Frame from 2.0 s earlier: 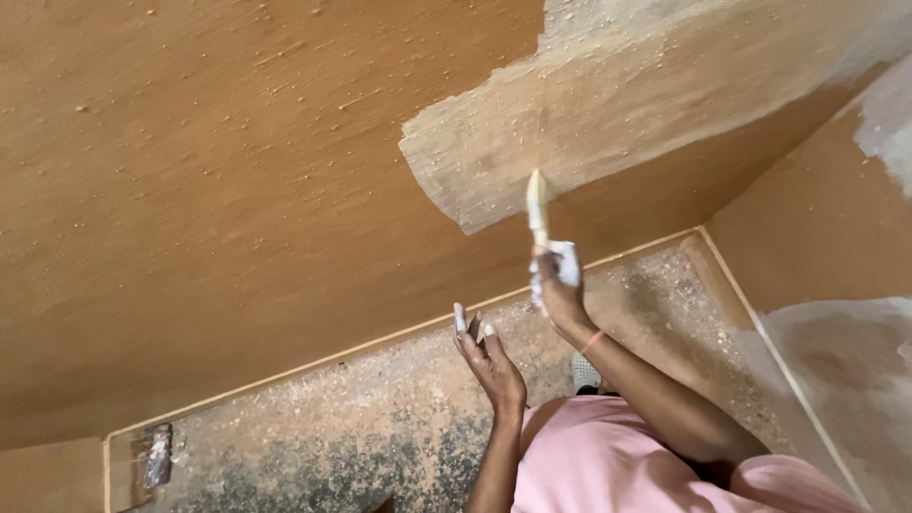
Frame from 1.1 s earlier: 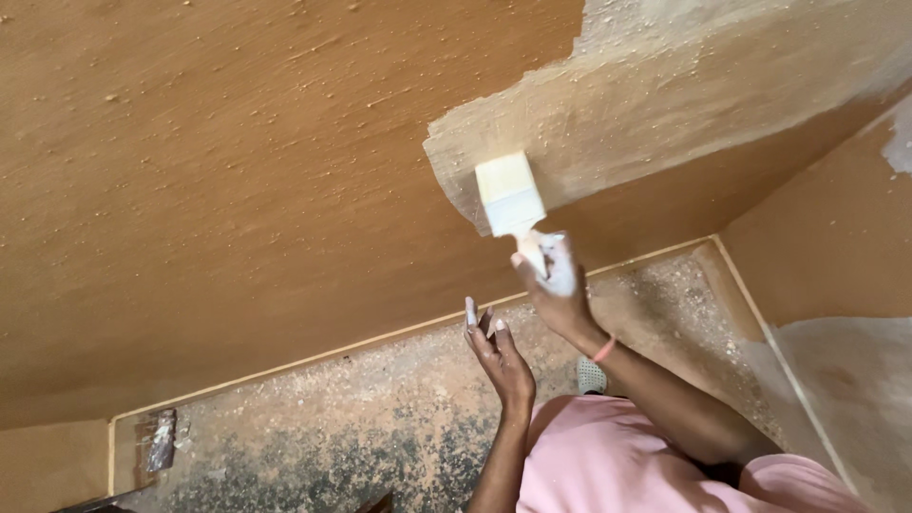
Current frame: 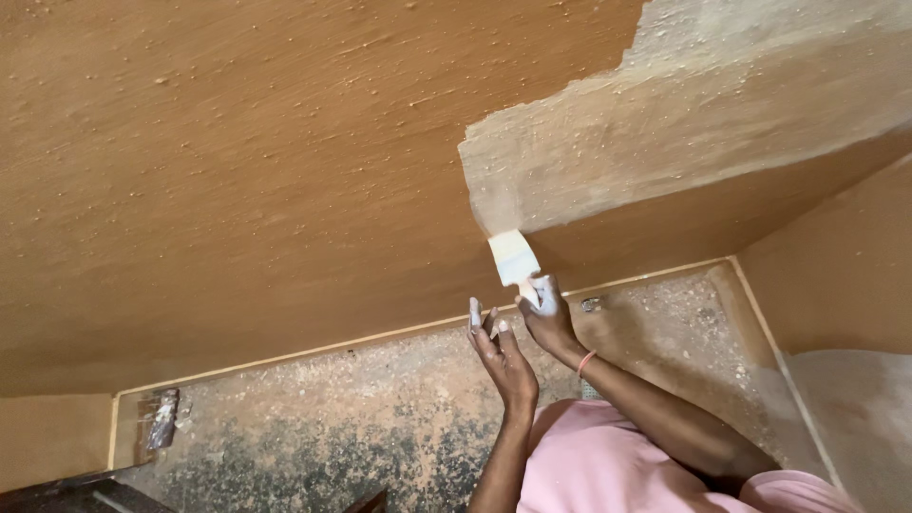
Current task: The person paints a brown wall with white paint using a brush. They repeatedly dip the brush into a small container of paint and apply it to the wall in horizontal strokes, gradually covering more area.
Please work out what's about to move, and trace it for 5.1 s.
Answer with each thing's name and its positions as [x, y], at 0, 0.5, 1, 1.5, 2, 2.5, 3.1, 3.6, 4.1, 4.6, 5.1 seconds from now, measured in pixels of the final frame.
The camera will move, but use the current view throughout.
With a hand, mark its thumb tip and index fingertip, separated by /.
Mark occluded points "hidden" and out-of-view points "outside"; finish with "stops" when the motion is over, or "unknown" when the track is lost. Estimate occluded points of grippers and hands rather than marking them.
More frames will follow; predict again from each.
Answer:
paintbrush with pale wooden handle: [520, 272] [552, 240] [531, 265] [611, 235] [583, 248] [721, 215] [640, 199] [512, 333] outside outside outside
left hand: [503, 325]/[473, 302] [506, 326]/[476, 302] [516, 325]/[487, 300] [530, 318]/[500, 293] [566, 310]/[535, 287] [590, 310]/[556, 285] [547, 345]/[511, 328] [510, 496]/[465, 504] outside outside outside
right hand: [519, 297]/[533, 278] [545, 273]/[557, 256] [539, 284]/[538, 287] [619, 255]/[614, 256] [596, 272]/[594, 272] [724, 234]/[715, 240] [636, 230]/[633, 229] [520, 351]/[525, 347] outside outside outside

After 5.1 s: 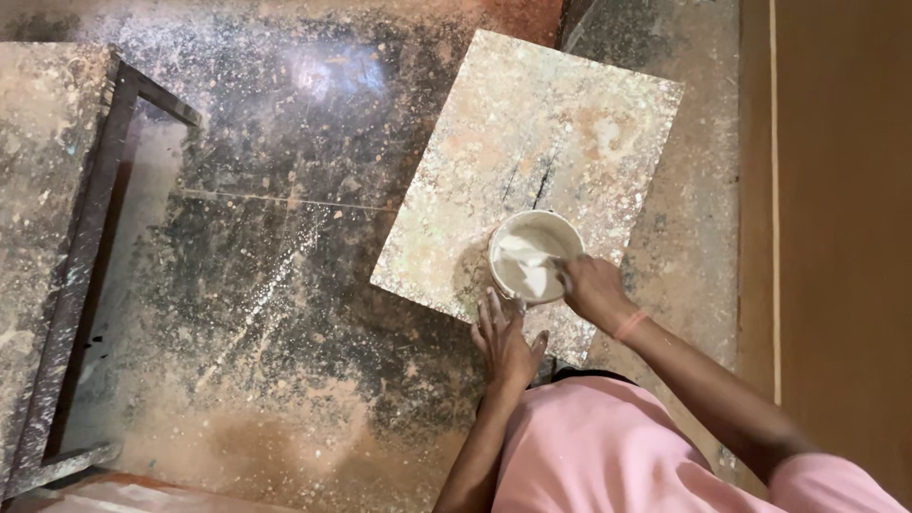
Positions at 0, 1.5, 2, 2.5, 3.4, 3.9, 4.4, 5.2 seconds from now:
paintbrush with pale wooden handle: [542, 259] [547, 286] [578, 325] [744, 479] outside outside outside outside
left hand: [544, 338]/[515, 298] [502, 320]/[476, 285] [502, 332]/[476, 283] [648, 425]/[698, 374] outside outside outside outside
right hand: [559, 271]/[553, 264] [572, 299]/[574, 319] [602, 357]/[585, 353] outside/[695, 473] outside outside outside outside

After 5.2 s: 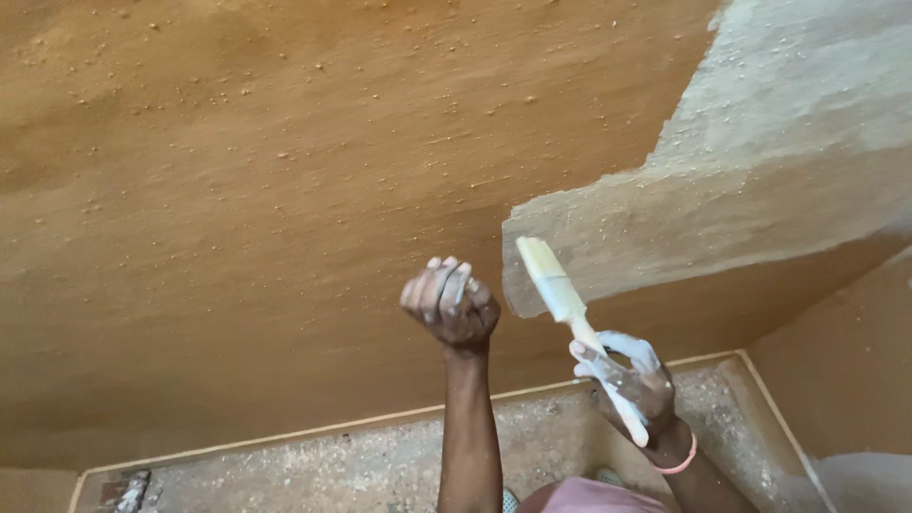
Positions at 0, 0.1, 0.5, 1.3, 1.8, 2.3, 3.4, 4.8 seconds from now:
paintbrush with pale wooden handle: [574, 319] [573, 323] [610, 313] [589, 274] [571, 298] [690, 270] [734, 274] [834, 245]
left hand: [461, 279]/[461, 271] [478, 278]/[465, 266] [517, 295]/[461, 260] [513, 285]/[464, 242] [506, 295]/[461, 247] [494, 300]/[458, 248] [478, 315]/[438, 254] [605, 317]/[576, 255]
right hand: [595, 369]/[586, 349] [601, 370]/[594, 349] [624, 357]/[637, 323] [609, 302]/[610, 289] [591, 320]/[595, 309] [688, 294]/[700, 288] [751, 300]/[766, 294] [843, 274]/[866, 259]

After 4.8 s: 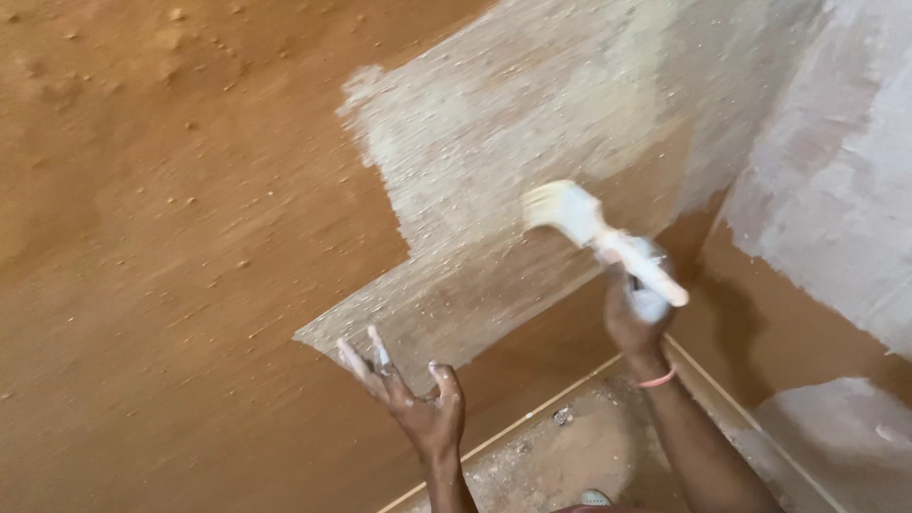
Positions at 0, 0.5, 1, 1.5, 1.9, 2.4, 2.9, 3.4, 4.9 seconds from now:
paintbrush with pale wooden handle: [598, 234] [540, 276] [670, 182] [496, 304] [582, 253] [395, 341] [385, 375] [364, 384] [476, 303]
left hand: [432, 365]/[366, 327] [454, 364]/[386, 323] [451, 374]/[384, 338] [455, 377]/[389, 343] [431, 404]/[363, 371] [389, 429]/[318, 399] [349, 452]/[273, 422] [342, 463]/[273, 423] [385, 414]/[316, 373]
right hand: [614, 258]/[626, 239] [562, 294]/[561, 279] [671, 198]/[682, 191] [517, 317]/[521, 302] [581, 274]/[590, 271] [420, 359]/[413, 349] [413, 389]/[409, 381] [390, 402]/[384, 396] [496, 329]/[493, 313]

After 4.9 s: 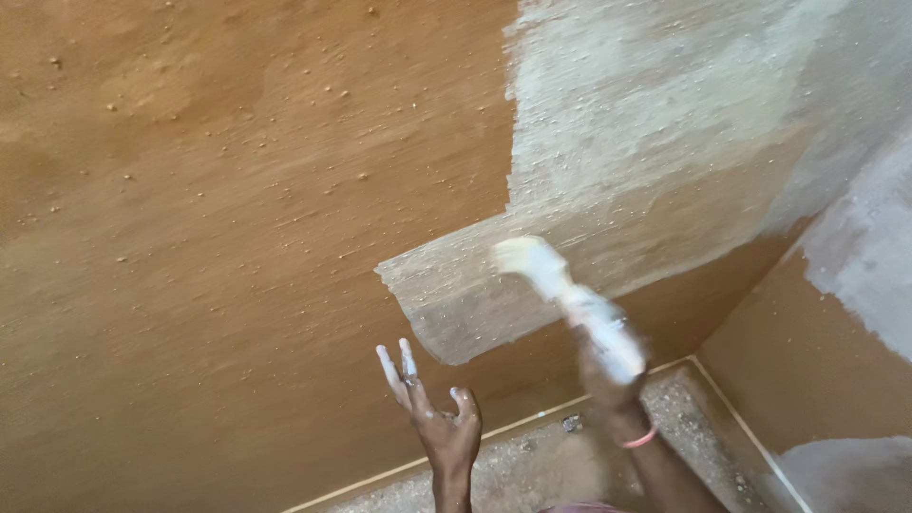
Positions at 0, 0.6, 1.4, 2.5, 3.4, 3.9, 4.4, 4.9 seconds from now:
paintbrush with pale wooden handle: [563, 291] [567, 308] [733, 226] [571, 299] [576, 286] [483, 341] [519, 305] [575, 301]
left hand: [454, 389]/[397, 336] [490, 384]/[440, 328] [566, 380]/[520, 327] [559, 391]/[507, 342] [523, 435]/[461, 393] [500, 447]/[436, 408] [504, 447]/[445, 403] [555, 404]/[506, 355]
right hand: [580, 319]/[581, 303] [588, 341]/[588, 328] [742, 252]/[748, 242] [592, 319]/[594, 303] [601, 308]/[593, 293] [506, 353]/[500, 344] [537, 329]/[530, 321] [599, 324]/[596, 313]

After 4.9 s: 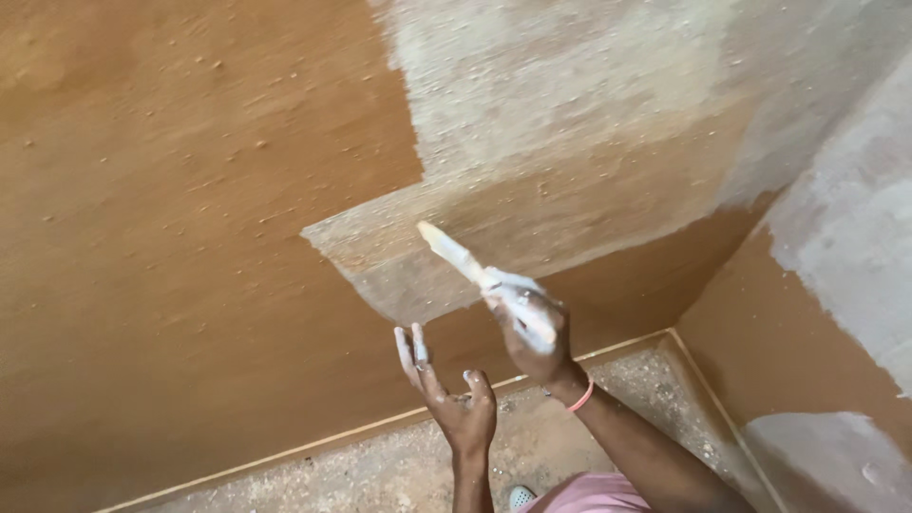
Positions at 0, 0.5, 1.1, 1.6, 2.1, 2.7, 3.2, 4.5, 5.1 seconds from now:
paintbrush with pale wooden handle: [482, 276] [606, 226] [648, 204] [691, 182] [716, 176] [660, 199] [584, 255] outside outside
left hand: [465, 374]/[414, 325] [513, 355]/[468, 304] [535, 351]/[491, 297] [529, 352]/[486, 300] [521, 348]/[475, 295] [535, 349]/[488, 300] [542, 390]/[484, 358] outside outside
right hand: [504, 299]/[500, 288] [617, 259]/[616, 248] [652, 237]/[650, 222] [684, 208]/[693, 193] [715, 204]/[750, 194] [673, 222]/[677, 208] [604, 275]/[602, 265] outside outside

